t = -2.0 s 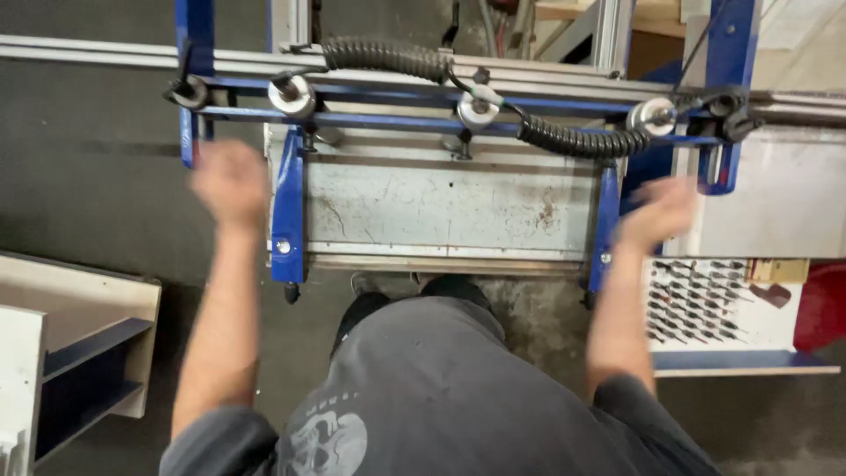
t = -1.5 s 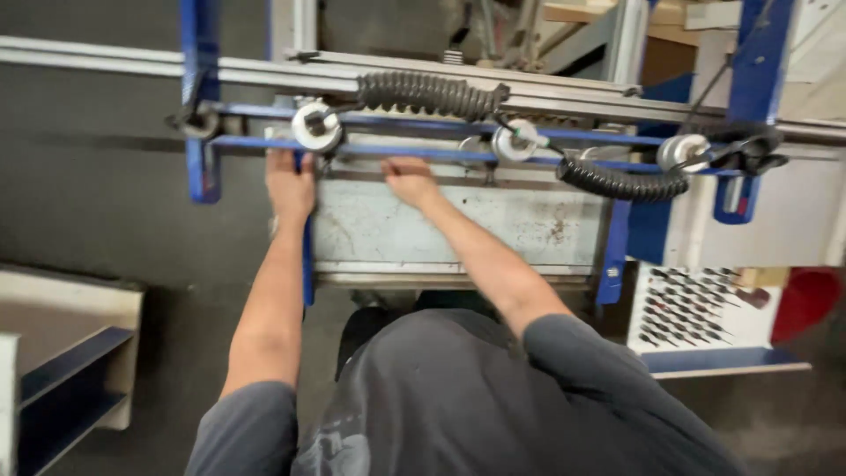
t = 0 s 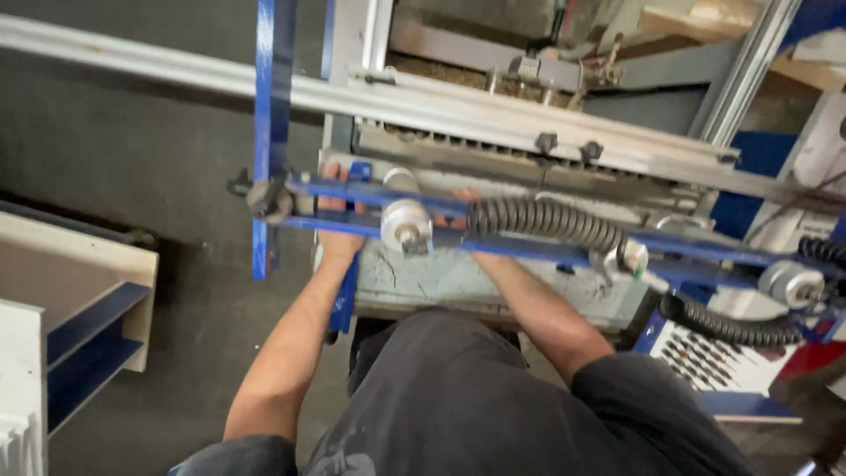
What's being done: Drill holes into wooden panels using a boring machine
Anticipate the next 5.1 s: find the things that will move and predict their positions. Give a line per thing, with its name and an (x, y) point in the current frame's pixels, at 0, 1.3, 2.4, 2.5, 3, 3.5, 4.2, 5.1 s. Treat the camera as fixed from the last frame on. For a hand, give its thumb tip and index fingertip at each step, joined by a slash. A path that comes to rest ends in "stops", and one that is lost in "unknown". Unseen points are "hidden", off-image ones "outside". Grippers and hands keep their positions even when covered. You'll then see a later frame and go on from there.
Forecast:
left hand: (362, 197)/(345, 172) outside/(331, 450) outside outside outside outside outside outside
right hand: (432, 238)/(435, 229) (356, 436)/(336, 419) outside/(121, 468) outside outside outside outside outside

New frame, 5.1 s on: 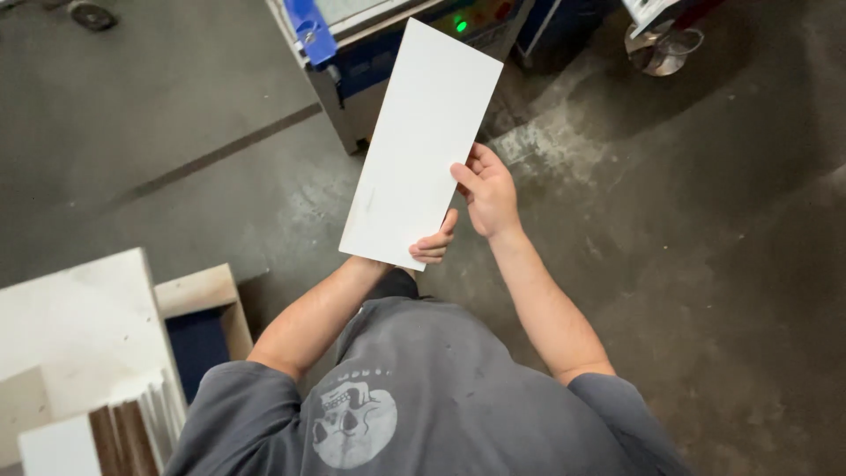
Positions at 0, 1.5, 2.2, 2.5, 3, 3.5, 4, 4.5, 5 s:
white rectangular wooden panel: (419, 148) outside outside outside outside outside outside outside outside
left hand: (430, 205)/(441, 225) outside outside outside outside (386, 54)/(382, 64) (358, 48)/(360, 61) (358, 42)/(361, 55) (356, 38)/(356, 56)
right hand: (452, 166)/(459, 142) outside outside outside outside outside outside outside outside

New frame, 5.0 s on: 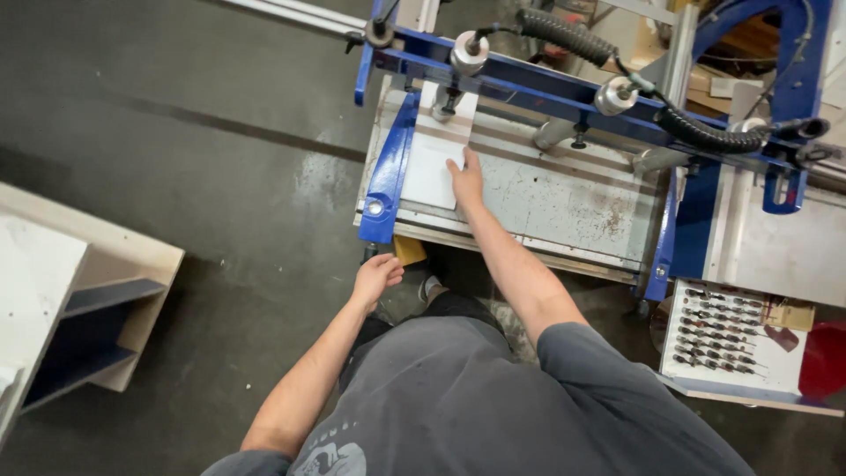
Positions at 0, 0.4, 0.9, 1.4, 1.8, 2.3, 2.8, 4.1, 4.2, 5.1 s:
white rectangular wooden panel: (440, 143) (441, 137) (448, 138) (448, 149) (450, 141) (450, 141) (450, 138) (472, 225) (474, 236) (413, 274)
left hand: (398, 258)/(392, 256) (389, 258)/(385, 252) (435, 242)/(435, 238) outside outside (452, 271)/(451, 245) (422, 210)/(417, 198) (450, 235)/(437, 232) (460, 241)/(446, 241) (451, 283)/(442, 253)
right hand: (449, 159)/(467, 148) (443, 195)/(474, 163) (446, 207)/(467, 175) (446, 216)/(468, 185) (457, 229)/(479, 202) (464, 230)/(447, 227) (448, 206)/(471, 164) (478, 248)/(490, 246) (473, 259)/(486, 256) (442, 296)/(458, 267)

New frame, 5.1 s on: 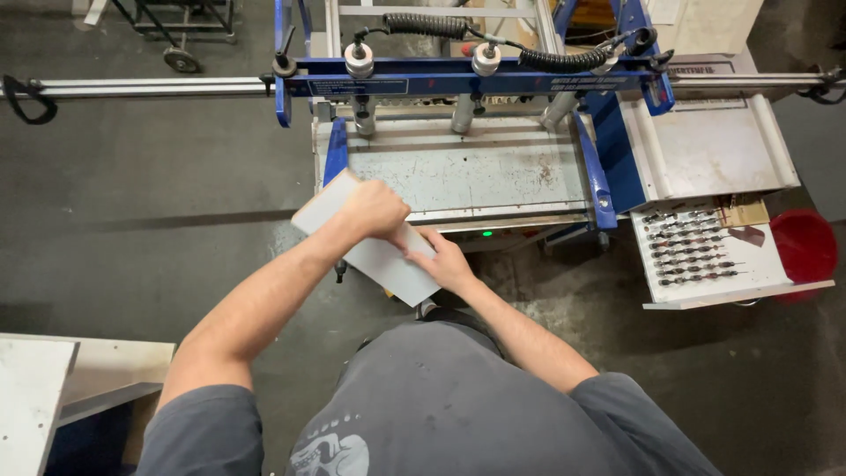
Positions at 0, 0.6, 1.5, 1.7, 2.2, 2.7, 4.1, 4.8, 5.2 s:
white rectangular wooden panel: (368, 238) (419, 221) (392, 199) (387, 195) (377, 180) (370, 147) (373, 129) (376, 120) (374, 114)
left hand: (407, 243)/(392, 221) (398, 257)/(396, 267) (380, 251)/(381, 258) (375, 246)/(377, 253) (368, 241)/(370, 249) (369, 258)/(367, 258) (386, 195)/(385, 155) (389, 189)/(388, 151) (392, 187)/(387, 152)
right hand: (402, 256)/(410, 229) (435, 233)/(446, 218) (402, 211)/(419, 200) (396, 204)/(412, 192) (393, 197)/(406, 186) (383, 169)/(396, 156) (392, 145)/(398, 127) (395, 148)/(392, 128) (390, 135)/(390, 113)

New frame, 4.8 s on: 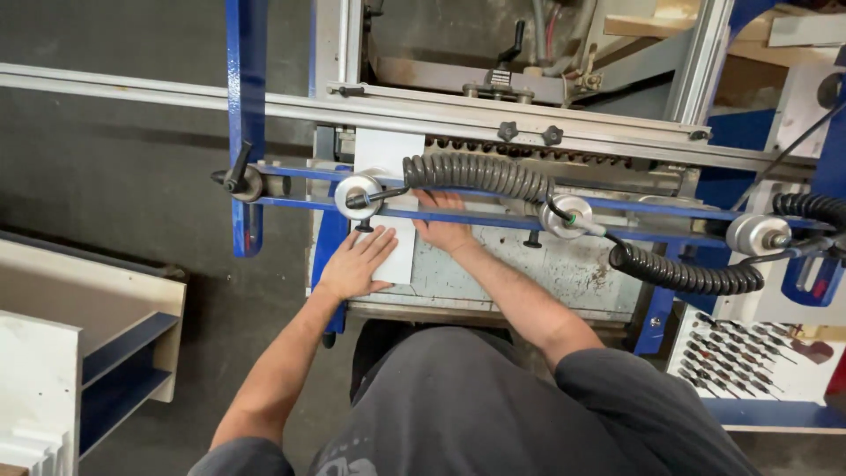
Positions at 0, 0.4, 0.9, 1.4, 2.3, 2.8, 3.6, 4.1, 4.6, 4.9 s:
left hand: (391, 285)/(398, 240) (394, 287)/(396, 242) (389, 289)/(393, 244) (388, 287)/(381, 250) (392, 286)/(366, 245) (387, 283)/(368, 248) (390, 282)/(342, 243) stops
right hand: (412, 215)/(412, 189) (405, 217)/(411, 186) (410, 223)/(419, 203) (418, 219)/(424, 196) (410, 228)/(419, 205) (412, 227)/(420, 205) stops

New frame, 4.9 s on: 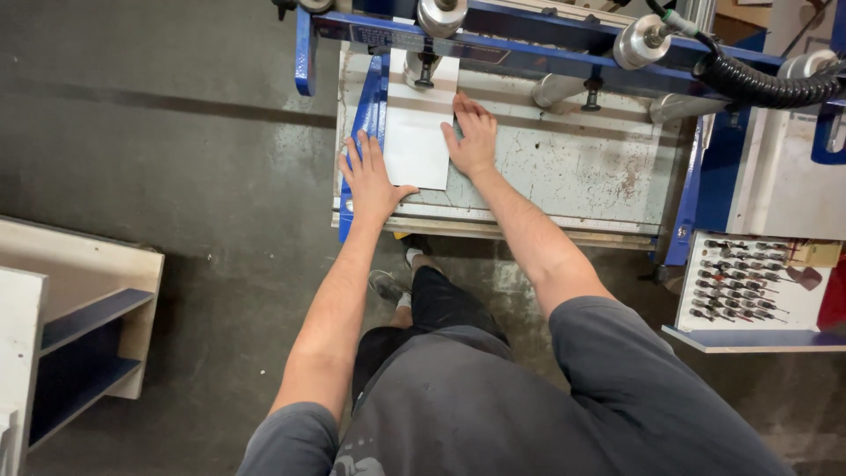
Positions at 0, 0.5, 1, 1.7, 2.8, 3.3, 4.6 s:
white rectangular wooden panel: (420, 115) (419, 121) (420, 122) (420, 122) (425, 121) (428, 123) (384, 326)
left hand: (417, 194)/(373, 138) (417, 189)/(371, 138) (417, 188)/(371, 137) (417, 189)/(370, 137) (421, 191)/(373, 136) (429, 199)/(403, 152) (427, 348)/(382, 325)
right hand: (440, 122)/(453, 97) (446, 124)/(455, 103) (444, 123)/(454, 95) (442, 123)/(453, 98) (447, 125)/(456, 102) (437, 150)/(471, 115) (413, 330)/(410, 311)

